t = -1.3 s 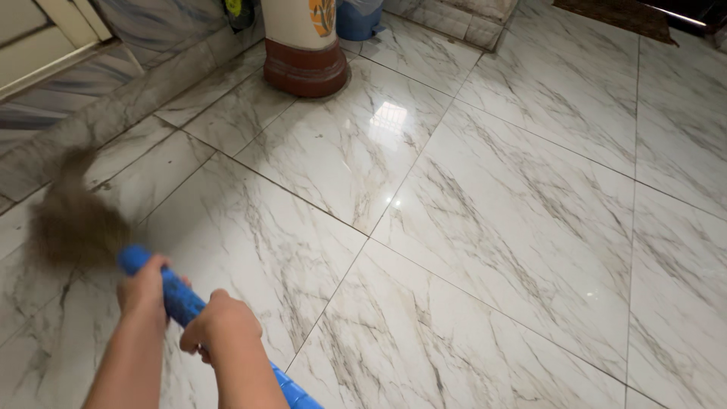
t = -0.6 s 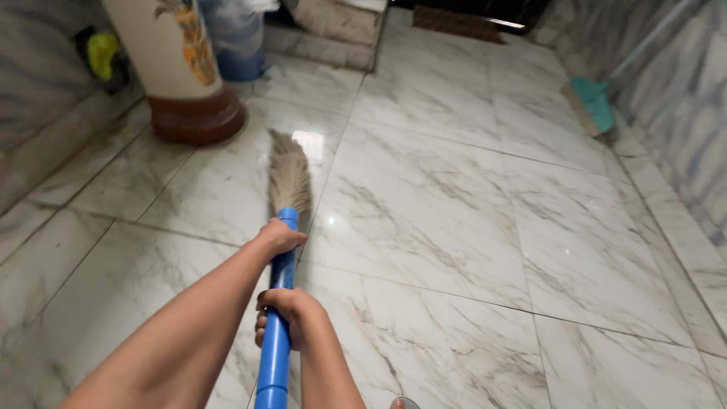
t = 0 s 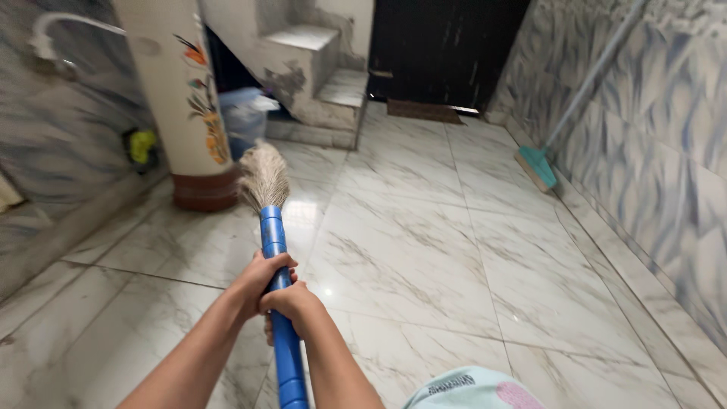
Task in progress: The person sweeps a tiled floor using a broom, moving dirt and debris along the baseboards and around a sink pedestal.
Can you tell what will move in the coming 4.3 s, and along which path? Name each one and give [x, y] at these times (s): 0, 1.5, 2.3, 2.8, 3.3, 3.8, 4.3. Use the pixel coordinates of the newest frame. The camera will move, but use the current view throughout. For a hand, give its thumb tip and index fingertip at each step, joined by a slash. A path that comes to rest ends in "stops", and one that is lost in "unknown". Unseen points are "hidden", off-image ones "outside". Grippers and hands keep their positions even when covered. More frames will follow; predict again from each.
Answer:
grass broom with blue handle: [270, 216] [34, 255] [120, 211] [131, 197] [80, 290] [85, 251] [126, 271]
left hand: [293, 263]/[278, 253] [20, 317]/outside [90, 273]/[74, 262] [110, 238]/[104, 216] outside outside [86, 316]/[89, 273]
right hand: [264, 307]/[280, 297] [230, 175]/[215, 159] [246, 168]/[233, 168] [233, 203]/[220, 196] [224, 160]/[212, 162] [208, 146]/[195, 147] [221, 176]/[218, 168]

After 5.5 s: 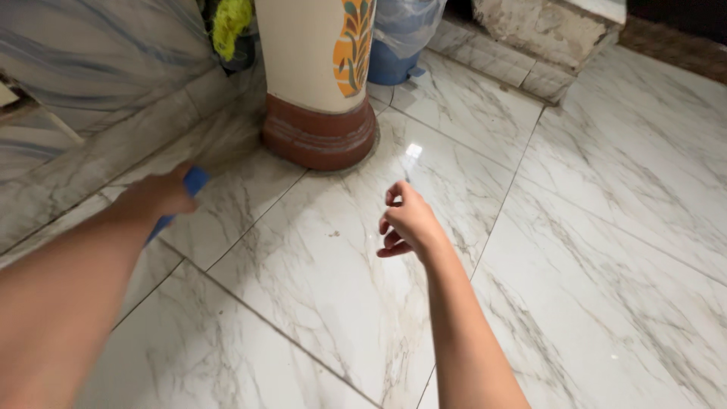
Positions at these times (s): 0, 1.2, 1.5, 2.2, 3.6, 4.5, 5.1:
grass broom with blue handle: [197, 178] [281, 281] [314, 245] [299, 257] [263, 400] [221, 367] [275, 375]
left hand: [190, 209]/[186, 161] [267, 320]/[278, 259] [298, 293]/[316, 236] [300, 291]/[293, 238] outside/[255, 370] outside/[216, 348] [227, 373]/[280, 346]
right hand: [394, 221]/[390, 204] [442, 210]/[438, 201] [444, 223]/[440, 217] [430, 243]/[419, 228] [375, 238]/[372, 216] [372, 261]/[377, 244] [353, 286]/[357, 262]

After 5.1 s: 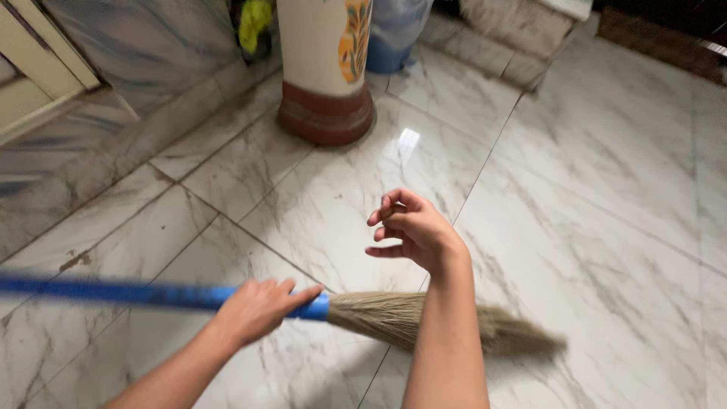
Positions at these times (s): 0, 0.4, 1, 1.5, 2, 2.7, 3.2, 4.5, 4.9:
grass broom with blue handle: [317, 306] [337, 145] outside outside [677, 341] [507, 258] [415, 200] [465, 257] [525, 386]
left hand: [281, 302]/[320, 284] [304, 182]/[295, 126] outside outside [665, 354]/[649, 296] [499, 269]/[494, 233] [408, 213]/[401, 192] [462, 278]/[457, 252] [510, 390]/[519, 362]
right hand: [383, 226]/[386, 209] [544, 39]/[540, 47] unknown

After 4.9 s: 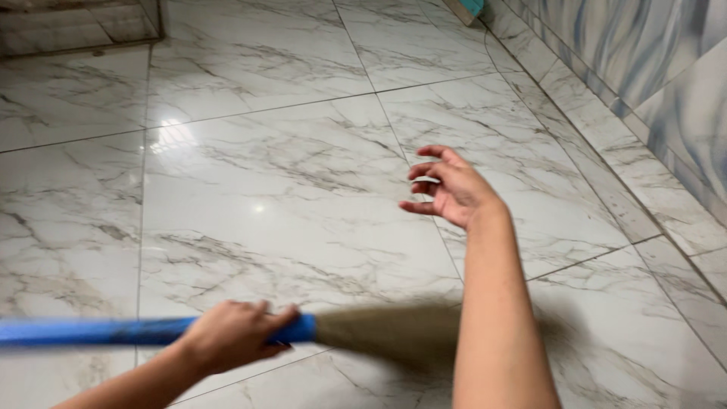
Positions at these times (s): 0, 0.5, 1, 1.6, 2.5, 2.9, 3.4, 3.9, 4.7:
grass broom with blue handle: [303, 327] [243, 232] [280, 214] hidden outside [595, 352] [435, 170] [403, 231] [402, 210]
left hand: [286, 351]/[288, 310] [244, 256]/[220, 242] [274, 241]/[259, 203] unknown
right hand: [425, 172]/[421, 154] [470, 175]/[459, 156] outside unknown

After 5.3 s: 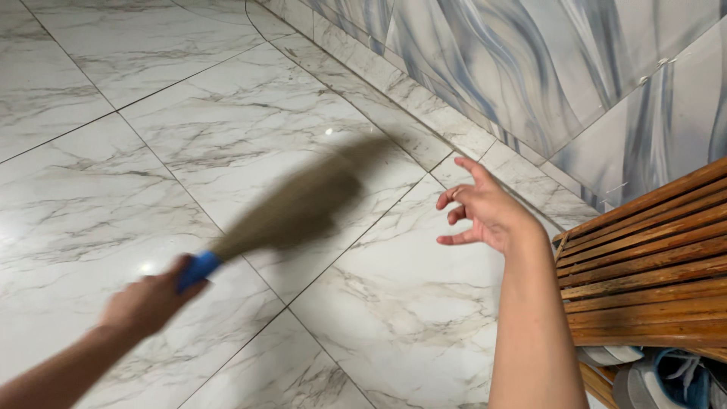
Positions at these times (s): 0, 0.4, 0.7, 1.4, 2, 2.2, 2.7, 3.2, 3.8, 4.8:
grass broom with blue handle: [204, 264] [133, 255] [213, 334] [161, 327] outside outside hidden hidden outside outside
left hand: [207, 285]/[191, 261] [140, 276]/[107, 261] [184, 361]/[185, 315] [142, 348]/[119, 324] outside outside unknown
right hand: [452, 197]/[457, 159] [412, 209]/[429, 173] [389, 191]/[410, 170] [329, 193]/[354, 170] [215, 103]/[248, 80] unknown

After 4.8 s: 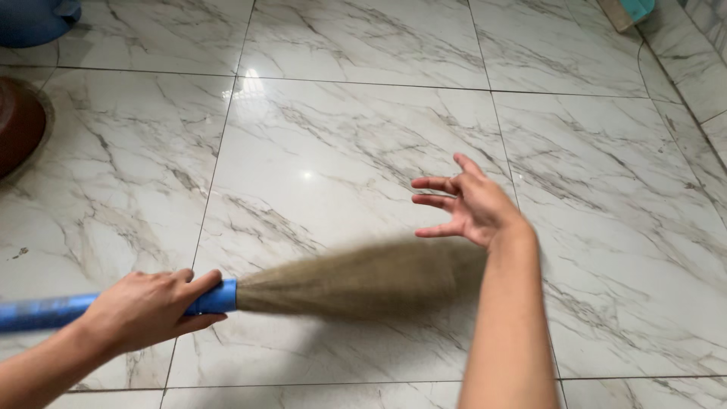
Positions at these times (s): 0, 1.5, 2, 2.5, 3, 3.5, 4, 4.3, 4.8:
grass broom with blue handle: [223, 295] outside hidden outside outside outside outside outside hidden
left hand: [215, 313]/[207, 281] outside unknown

